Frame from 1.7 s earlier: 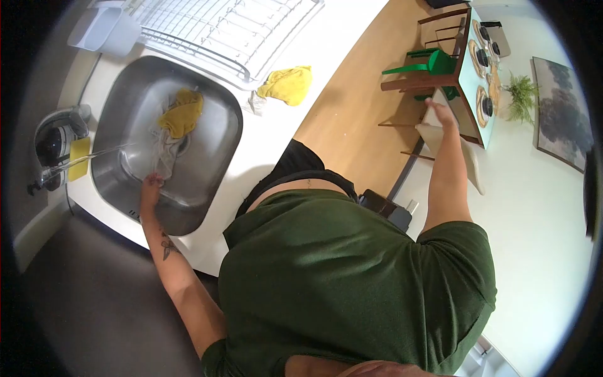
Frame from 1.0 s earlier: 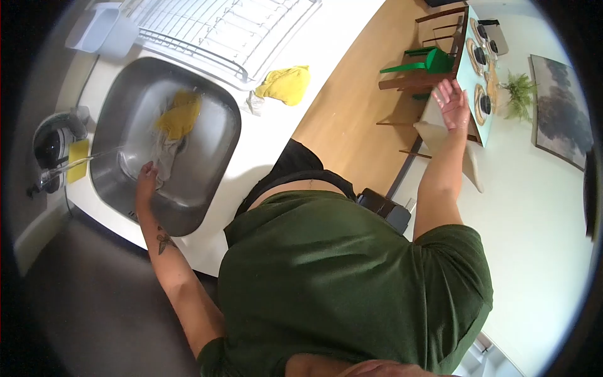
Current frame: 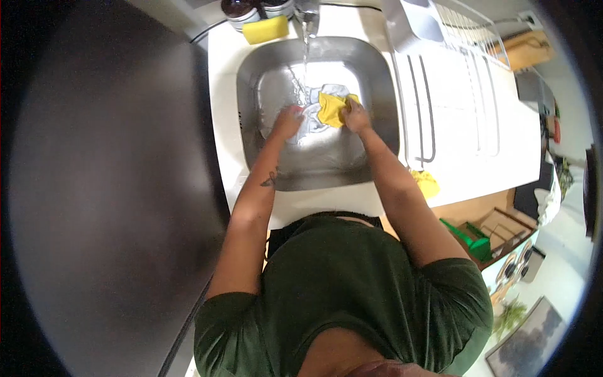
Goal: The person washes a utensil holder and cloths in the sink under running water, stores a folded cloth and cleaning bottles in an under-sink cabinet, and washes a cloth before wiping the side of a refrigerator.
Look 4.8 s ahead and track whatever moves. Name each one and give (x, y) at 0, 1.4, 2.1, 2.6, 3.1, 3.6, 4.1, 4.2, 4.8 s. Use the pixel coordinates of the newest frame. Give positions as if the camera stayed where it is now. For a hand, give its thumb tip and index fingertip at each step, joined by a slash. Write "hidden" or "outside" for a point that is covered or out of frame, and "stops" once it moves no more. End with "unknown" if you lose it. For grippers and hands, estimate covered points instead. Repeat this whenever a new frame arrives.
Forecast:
yellow cloth: (334, 108) (307, 96) (313, 81) (337, 69) (321, 105) (321, 109) (322, 113) (322, 113) (309, 75)
white cloth: (313, 115) (224, 158) stops
left hand: (301, 118)/(298, 110) (294, 64)/(309, 75) (270, 86)/(273, 85) (280, 104)/(275, 87) (238, 79)/(279, 66) (260, 80)/(274, 78) (301, 90)/(301, 83) (295, 90)/(293, 86) (304, 95)/(296, 89)
right hand: (344, 109)/(345, 103) (311, 65)/(314, 66) (328, 69)/(329, 61) (331, 52)/(330, 53) (302, 86)/(305, 77) (317, 78)/(319, 77) (321, 97)/(308, 89) (323, 97)/(310, 89) (302, 63)/(294, 58)

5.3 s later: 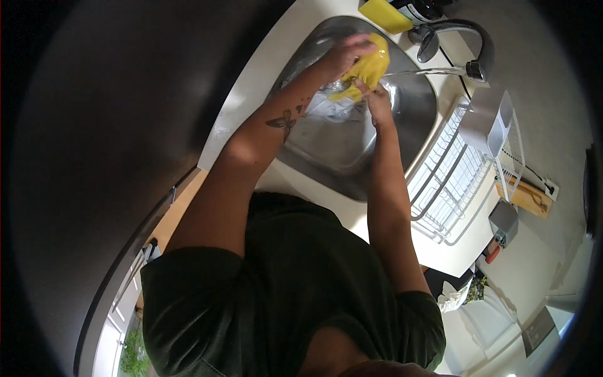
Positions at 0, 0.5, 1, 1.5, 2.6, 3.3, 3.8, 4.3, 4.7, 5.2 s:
yellow cloth: (367, 68) (370, 89) (369, 85) (378, 84) (359, 123) (405, 142) (397, 138) (388, 134) (411, 262) (390, 257)
left hand: (374, 51)/(378, 54) (374, 74)/(380, 82) (369, 65)/(363, 64) (371, 84)/(380, 73) (369, 124)/(357, 127) (405, 117)/(423, 102) (363, 134)/(360, 128) (308, 127)/(312, 121) (359, 216)/(363, 203) (339, 242)/(345, 234)
right hand: (355, 83)/(359, 75) (379, 77)/(374, 82) (377, 96)/(377, 81) (388, 85)/(387, 78) (371, 110)/(377, 104) (398, 149)/(394, 146) (376, 127)/(377, 127) (386, 148)/(404, 133) (411, 267)/(416, 251) (385, 266)/(392, 254)

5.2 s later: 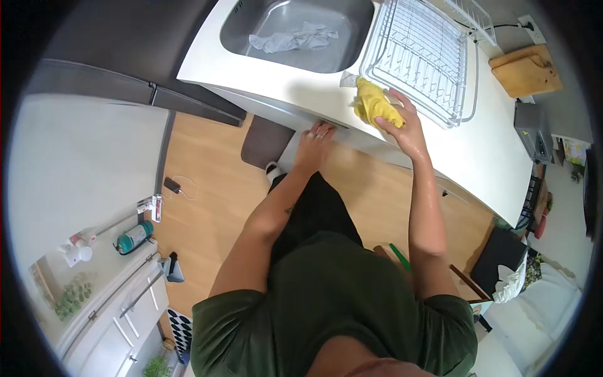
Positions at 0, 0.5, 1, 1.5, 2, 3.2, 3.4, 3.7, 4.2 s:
yellow cloth: (379, 108) (297, 165) (257, 133) (265, 123) (266, 105) (286, 86) (286, 87) (284, 83) (271, 103)
white cabinet door: (273, 111) (218, 152) (196, 137) stops
left hand: (330, 147)/(331, 130) (210, 205)/(205, 208) (249, 138)/(246, 130) (261, 120)/(259, 115) (243, 100)/(241, 99) (269, 74)/(268, 67) (276, 79)/(277, 74) (254, 86)/(254, 84) (262, 118)/(259, 100)
right hand: (378, 121)/(383, 109) (305, 151)/(298, 151) (263, 136)/(264, 130) (278, 119)/(281, 115) (300, 100)/(301, 97) (322, 72)/(323, 69) (322, 72)/(322, 71) (319, 74)/(319, 72) (277, 103)/(277, 101)

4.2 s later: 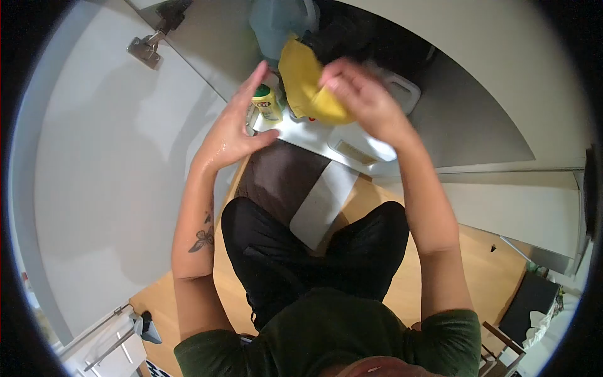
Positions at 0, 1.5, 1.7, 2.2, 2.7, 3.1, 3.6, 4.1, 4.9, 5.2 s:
yellow cloth: (307, 85) (263, 246) (263, 241) (267, 242) (265, 243) (263, 244) (257, 249) (254, 233) (251, 235) (248, 232)
left hand: (276, 132)/(272, 81) (240, 297)/(237, 293) (244, 290)/(239, 283) (255, 303)/(248, 291) (251, 299)/(248, 296) (244, 305)/(241, 301) (228, 305)/(227, 302) (196, 250)/(189, 251) (219, 238)/(220, 236) (204, 233)/(203, 231)
right hand: (330, 85)/(326, 82) (292, 254)/(296, 247) (259, 257)/(266, 248) (348, 168)/(348, 167) (286, 210)/(286, 209) (303, 233)/(306, 223) (300, 260)/(292, 254) (289, 197)/(292, 184) (274, 208)/(275, 209) (283, 196)/(284, 194)

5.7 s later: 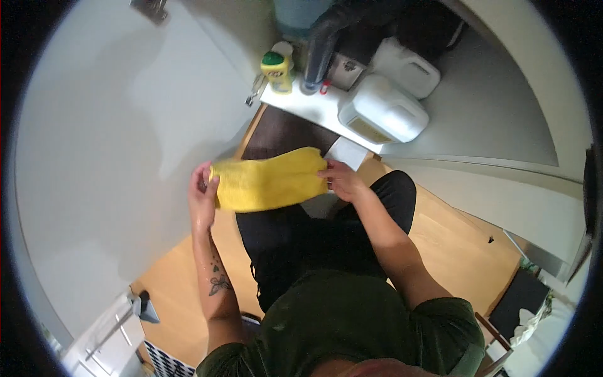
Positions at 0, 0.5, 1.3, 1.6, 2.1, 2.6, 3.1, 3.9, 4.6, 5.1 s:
yellow cloth: (269, 181) (376, 26) (366, 15) (358, 26) (363, 20) (359, 26) stops
yellow cloth with white tag: hidden hidden hidden hidden hidden hidden hidden (291, 181) (290, 144) (251, 210)
left hand: (217, 176)/(210, 161) outside outside (303, 17)/(300, 15) (324, 0)/outside (226, 208)/(227, 209) (187, 193)/(180, 163) (274, 182)/(270, 174) (238, 155)/(227, 150) (218, 259)/(214, 255)
right hand: (319, 172)/(314, 163) (414, 73)/(416, 62) outside outside (393, 12)/(395, 7) unknown

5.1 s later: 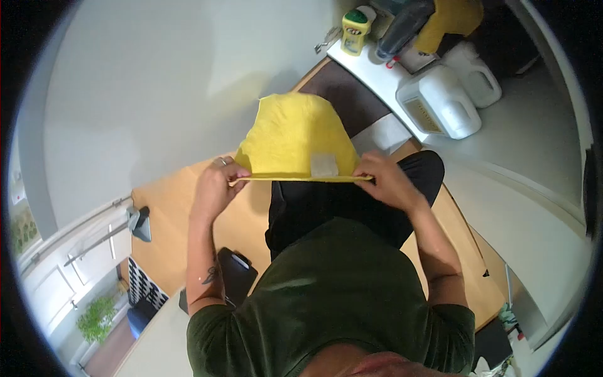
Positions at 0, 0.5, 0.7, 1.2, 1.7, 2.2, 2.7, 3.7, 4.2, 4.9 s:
yellow cloth with white tag: (300, 139) (297, 140) (299, 130) (306, 133) (397, 53) (420, 4) (425, 5) (429, 14) (436, 18) (447, 17)
left hand: (247, 179)/(244, 174) (241, 164)/(238, 159) (242, 120)/(239, 112) (264, 132)/(270, 134) outside outside (411, 1)/(411, 8) outside outside (329, 75)/(322, 60)
right hand: (361, 182)/(359, 175) (350, 163)/(349, 157) (350, 122)/(350, 113) (341, 128)/(337, 130) (458, 103)/(454, 86) (448, 73)/(457, 68) (465, 18)/(460, 22) (459, 22)/(461, 21) (460, 86)/(461, 75) (362, 82)/(368, 69)

